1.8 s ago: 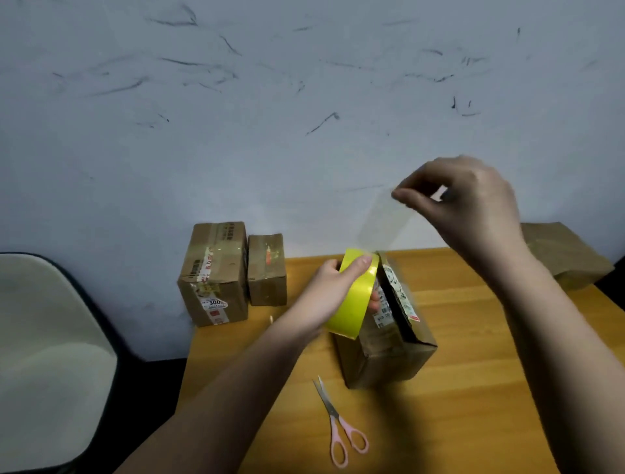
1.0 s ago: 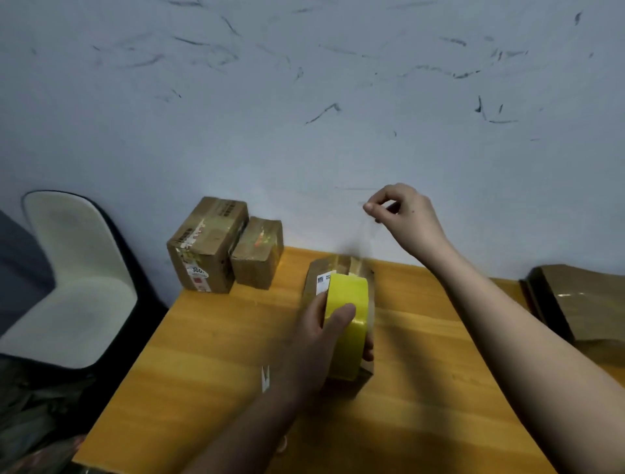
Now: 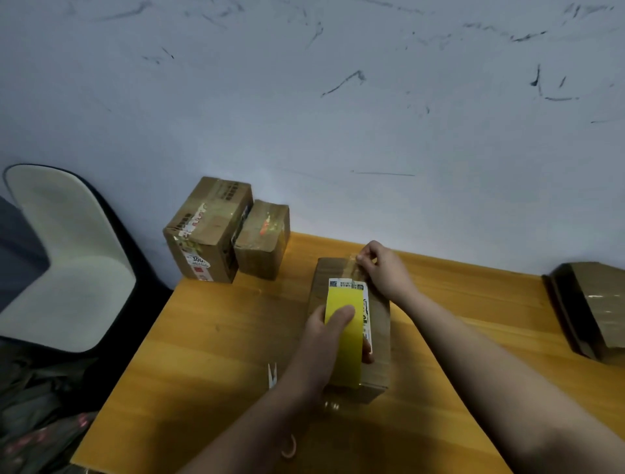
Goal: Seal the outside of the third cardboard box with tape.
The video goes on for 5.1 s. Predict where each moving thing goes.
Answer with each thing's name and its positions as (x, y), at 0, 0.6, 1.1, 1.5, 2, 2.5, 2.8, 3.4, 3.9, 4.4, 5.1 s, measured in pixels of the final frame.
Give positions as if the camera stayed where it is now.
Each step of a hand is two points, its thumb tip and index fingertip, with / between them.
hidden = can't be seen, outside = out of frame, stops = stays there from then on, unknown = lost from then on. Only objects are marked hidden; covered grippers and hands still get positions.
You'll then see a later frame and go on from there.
yellow tape roll: (346, 335) (357, 332) (352, 337) (354, 340) (357, 351) (354, 346) (354, 345) (354, 343) (358, 351) (355, 363) (357, 366)
left hand: (353, 309)/(357, 314) (368, 305)/(365, 304) (360, 311)/(361, 311) (364, 307)/(366, 310) (365, 315)/(364, 320) (362, 306)/(359, 317) (361, 306)/(358, 314) (363, 304)/(362, 316) (375, 336)/(367, 334) (365, 328)/(370, 345) (365, 330)/(370, 345)
right hand: (358, 256)/(361, 261) (357, 224)/(360, 229) (392, 203)/(390, 208) (389, 160)/(389, 167) (358, 245)/(360, 251) (343, 250)/(347, 256) (342, 257)/(349, 262) (349, 253)/(345, 264) (349, 258)/(350, 274) (360, 269)/(349, 252) (352, 315)/(345, 269)

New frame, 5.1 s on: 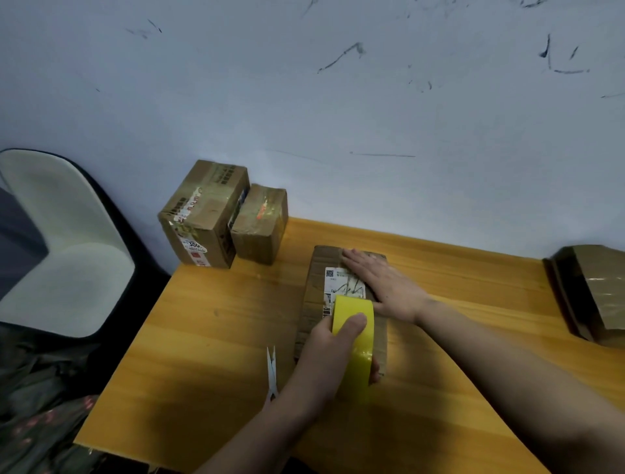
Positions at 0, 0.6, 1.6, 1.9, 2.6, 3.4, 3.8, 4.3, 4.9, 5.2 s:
yellow tape roll: (353, 348) (352, 340) (341, 310) (337, 324) (322, 351) (322, 358) (321, 353) stops
cardboard box with white shipping label: (343, 315) (346, 313) (348, 265) stops
left hand: (362, 313)/(366, 328) (362, 299)/(367, 321) (350, 276)/(355, 301) (348, 289)/(348, 310) (335, 316)/(336, 342) (333, 324)/(333, 349) (333, 326)/(332, 345) (335, 326)/(334, 326) (299, 338)/(300, 338) (258, 385)/(260, 381)
right hand: (350, 299)/(343, 253) (347, 309)/(344, 260) (354, 267)/(352, 228) (357, 250)/(351, 228) (337, 261)/(347, 230) (320, 294)/(335, 249) (319, 296)/(335, 247) (323, 293)/(333, 259) (328, 305)/(340, 254) (269, 377)/(266, 376)

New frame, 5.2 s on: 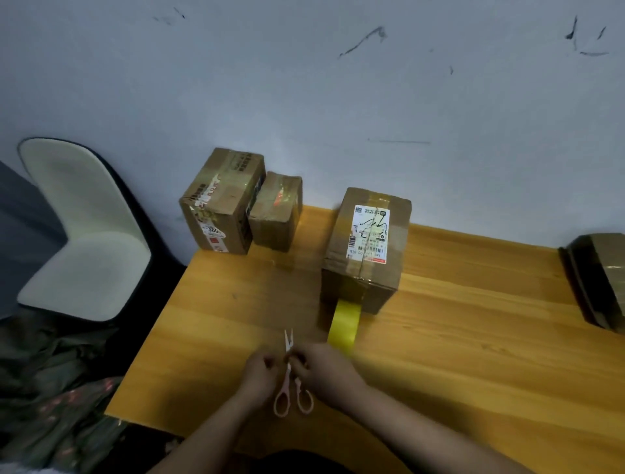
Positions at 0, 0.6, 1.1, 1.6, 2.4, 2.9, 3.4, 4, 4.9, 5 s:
yellow tape roll: (344, 328) (344, 328) (344, 328) (342, 336) (343, 337) (343, 336) (283, 340) (251, 345) (254, 358) (254, 358)
pink-handled scissors: (291, 371) (290, 385) (294, 317) (397, 341) (376, 315) (378, 315) (352, 341) (321, 345) stops
left hand: (278, 364)/(279, 361) (285, 379)/(282, 384) (293, 304)/(297, 303) (332, 312)/(322, 318) (345, 322)/(343, 322) (346, 323)/(344, 323) (295, 342)/(279, 332) (275, 369)/(264, 343) (362, 274)/(362, 242) (360, 276)/(362, 243)
right hand: (292, 354)/(288, 353) (287, 386)/(301, 398) (316, 327)/(305, 334) (397, 367)/(412, 365) (386, 335)/(400, 327) (391, 331)/(407, 327) (357, 360)/(367, 361) (330, 362)/(339, 345) (359, 278)/(368, 248) (359, 278)/(369, 247)

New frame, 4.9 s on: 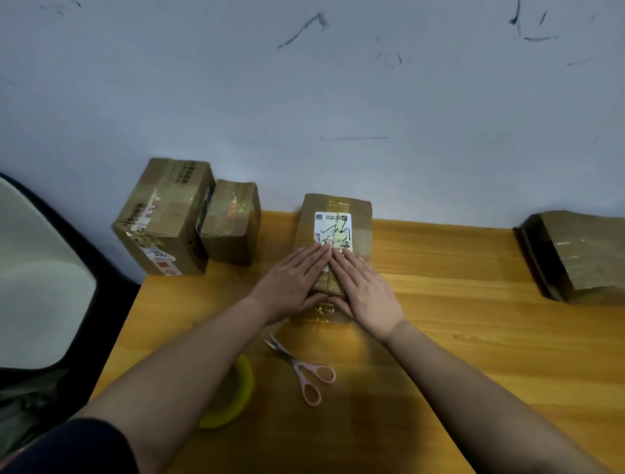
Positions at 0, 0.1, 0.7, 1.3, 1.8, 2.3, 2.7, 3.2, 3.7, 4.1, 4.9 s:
cardboard box with white shipping label: (334, 254) (334, 254) (332, 252) (331, 261) (331, 292) (331, 294) (331, 294) (331, 294) (332, 294) (338, 309) (338, 309)
left hand: (330, 289)/(326, 252) (329, 291)/(327, 253) (324, 299)/(329, 249) (347, 309)/(338, 265) (363, 248)/(351, 223) (337, 247)/(335, 233) (321, 242)/(312, 242) (301, 240)/(289, 236) (290, 235)/(298, 255) (310, 261)/(288, 231) (267, 285)/(263, 285)
right hand: (327, 293)/(334, 257) (328, 293)/(334, 257) (328, 309)/(333, 258) (361, 320)/(344, 266) (376, 248)/(384, 235) (362, 248)/(367, 250) (327, 242)/(335, 243) (363, 248)/(378, 240) (377, 249)/(370, 259) (349, 267)/(362, 242) (365, 263)/(394, 242)

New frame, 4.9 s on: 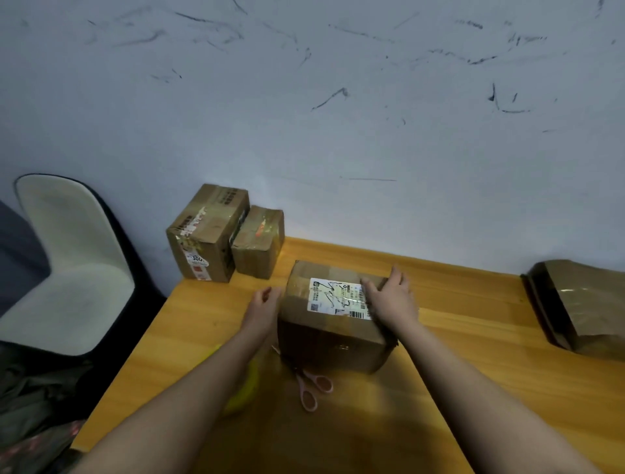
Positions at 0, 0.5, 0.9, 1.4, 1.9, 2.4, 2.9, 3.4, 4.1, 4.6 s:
yellow tape roll: (230, 379) (229, 377) (245, 365) (249, 341) (278, 346) (296, 344) (305, 349) (316, 350) (316, 359) (303, 384)
left hand: (281, 284)/(277, 288) (222, 394)/(227, 380) (229, 384)/(231, 374) (222, 362)/(233, 342) (280, 353)/(266, 334) (299, 342)/(283, 328) (314, 346)/(304, 337) (334, 337)/(319, 331) (331, 349)/(333, 340) (317, 334)/(323, 369)
right hand: (365, 277)/(394, 264) (259, 358)/(258, 357) (238, 372)/(265, 324) (241, 343)/(261, 309) (302, 321)/(303, 325) (316, 310)/(320, 316) (329, 298)/(340, 303) (345, 298)/(357, 303) (358, 268)/(367, 270) (352, 226)/(364, 231)

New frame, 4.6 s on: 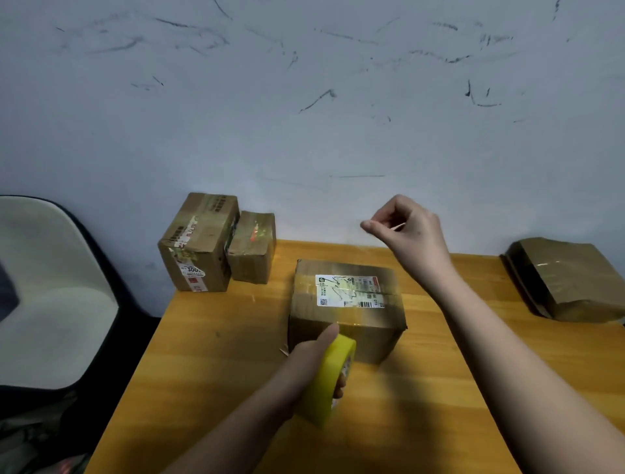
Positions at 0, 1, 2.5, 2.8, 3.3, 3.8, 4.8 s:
yellow tape roll: (327, 379) (347, 368) (340, 342) (341, 332) (334, 363) (336, 350) (351, 277)
cardboard box with white shipping label: (347, 310) (347, 310) (357, 282) (355, 279) (353, 280) (353, 278) (359, 304)
left hand: (338, 328)/(347, 361) (345, 325)/(361, 350) (353, 310)/(358, 328) (347, 310)/(345, 326) (345, 323)/(351, 345) (351, 312)/(355, 328) (370, 255)/(353, 260)
right hand: (363, 221)/(376, 224) (346, 252)/(354, 252) (336, 283)/(344, 255) (334, 279)/(344, 249) (331, 284)/(344, 249) (340, 302)/(343, 274) (380, 278)/(386, 264)

